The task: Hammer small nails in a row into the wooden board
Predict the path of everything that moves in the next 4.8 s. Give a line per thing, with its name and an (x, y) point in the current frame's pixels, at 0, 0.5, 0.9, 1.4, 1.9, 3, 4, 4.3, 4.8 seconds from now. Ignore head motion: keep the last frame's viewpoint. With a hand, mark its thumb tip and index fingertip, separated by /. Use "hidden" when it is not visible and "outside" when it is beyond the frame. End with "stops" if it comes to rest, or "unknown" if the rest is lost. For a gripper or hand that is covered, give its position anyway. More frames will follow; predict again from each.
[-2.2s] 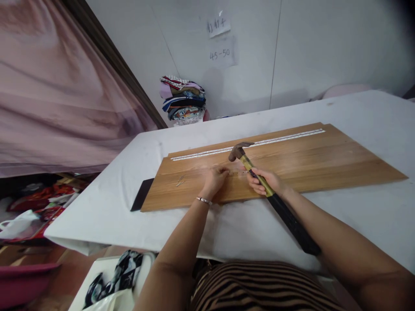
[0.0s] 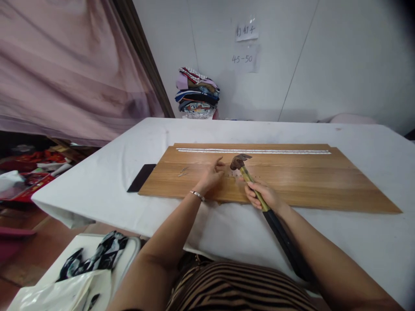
left hand: (221, 172)/(223, 158) (216, 170)/(219, 171) (217, 171)/(219, 170) (217, 170)/(218, 170) (217, 170)/(218, 169) (219, 165)/(218, 164) stops

